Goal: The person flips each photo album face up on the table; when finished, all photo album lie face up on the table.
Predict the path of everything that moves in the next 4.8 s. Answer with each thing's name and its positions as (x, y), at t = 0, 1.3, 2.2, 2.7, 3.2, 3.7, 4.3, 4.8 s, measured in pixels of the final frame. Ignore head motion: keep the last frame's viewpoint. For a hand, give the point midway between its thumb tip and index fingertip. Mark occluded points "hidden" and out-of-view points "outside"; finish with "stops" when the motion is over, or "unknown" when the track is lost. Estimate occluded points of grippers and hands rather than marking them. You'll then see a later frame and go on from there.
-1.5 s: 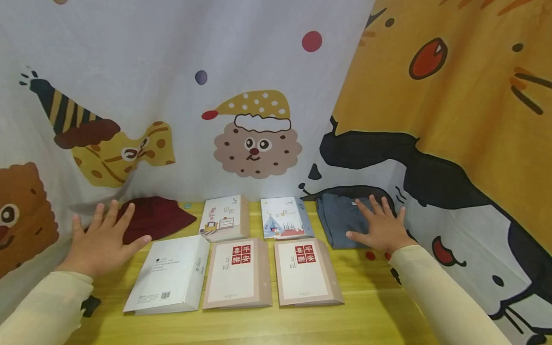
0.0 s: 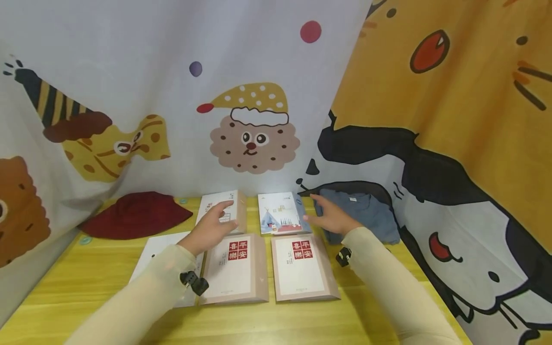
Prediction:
white photo album with blue tent picture: (282, 213) (284, 211) (278, 211) (277, 210) (278, 208) (282, 201) (291, 199) (293, 202)
left hand: (236, 210) (268, 210) (264, 213) (265, 212) (268, 208) (270, 193) (281, 198) (279, 212)
right hand: (310, 206) (298, 210) (297, 214) (296, 215) (295, 210) (285, 206) (293, 197) (308, 200)

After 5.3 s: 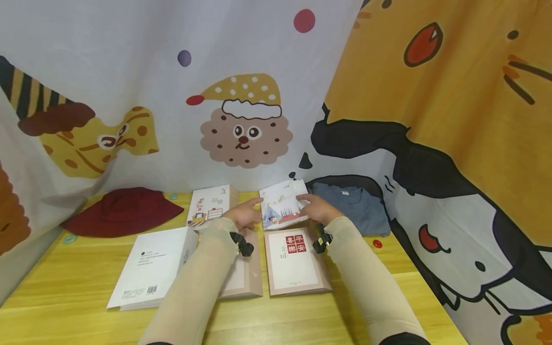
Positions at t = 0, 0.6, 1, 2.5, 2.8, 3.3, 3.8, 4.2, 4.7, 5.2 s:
white photo album with furniture picture: (211, 206) (211, 206) (211, 206) (215, 207) (215, 208) (213, 207) (212, 203) (211, 200) (223, 198) (225, 204)
left hand: (263, 208) (258, 207) (247, 203) (194, 208) (196, 210) (197, 210) (199, 202) (199, 194) (210, 187) (208, 201)
right hand: (301, 207) (296, 209) (287, 203) (229, 211) (230, 211) (229, 212) (228, 209) (222, 204) (226, 187) (244, 196)

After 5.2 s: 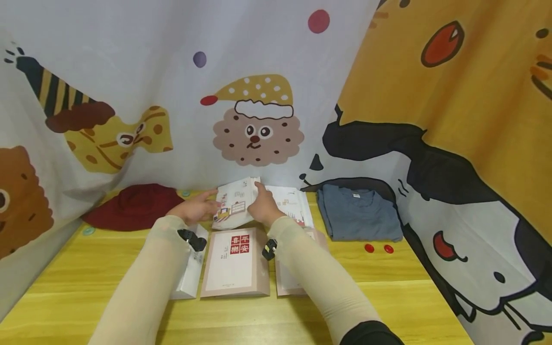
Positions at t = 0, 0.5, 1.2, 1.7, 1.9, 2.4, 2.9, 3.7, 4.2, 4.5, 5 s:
white photo album with black lettering: (185, 267) (185, 267) (185, 267) (185, 267) (185, 267) (166, 262) (167, 262) (170, 251) (186, 253) (180, 256) (166, 259)
left hand: (219, 199) (208, 199) (189, 200) (157, 221) (148, 231) (139, 255) (140, 258) (146, 237) (165, 252) (153, 249) (144, 245)
right hand: (254, 196) (247, 199) (242, 199) (214, 227) (202, 240) (183, 263) (183, 265) (181, 252) (197, 242) (200, 255) (190, 254)

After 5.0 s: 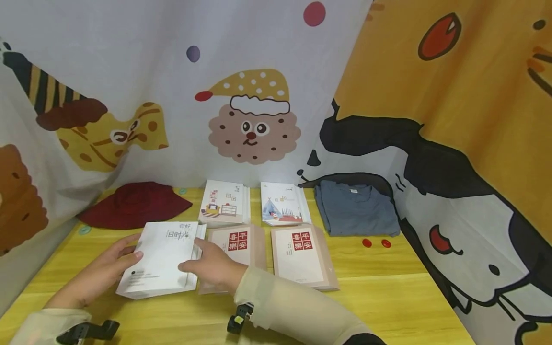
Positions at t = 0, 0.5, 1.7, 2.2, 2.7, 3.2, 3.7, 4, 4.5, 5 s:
pink photo album with red characters: (234, 256) (234, 256) (234, 259) (233, 258) (233, 259) (231, 254) (245, 255) (246, 255) (238, 256) (234, 257)
left hand: (140, 244) (169, 242) (216, 250) (218, 253) (217, 253) (217, 236) (235, 239) (229, 244) (218, 245) (220, 243)
right hand: (187, 252) (230, 234) (255, 251) (254, 251) (253, 250) (246, 249) (258, 236) (266, 244) (257, 247) (270, 241)

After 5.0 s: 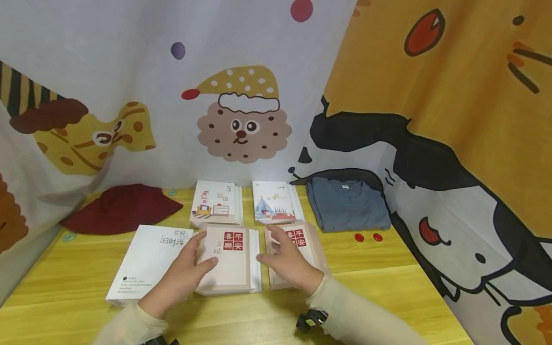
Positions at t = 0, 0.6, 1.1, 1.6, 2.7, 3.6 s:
left hand: (212, 244) (257, 254) (276, 256) (281, 253) (286, 251) (297, 246)
right hand: (264, 241) (312, 244) (315, 251) (314, 250) (306, 257) (320, 242)

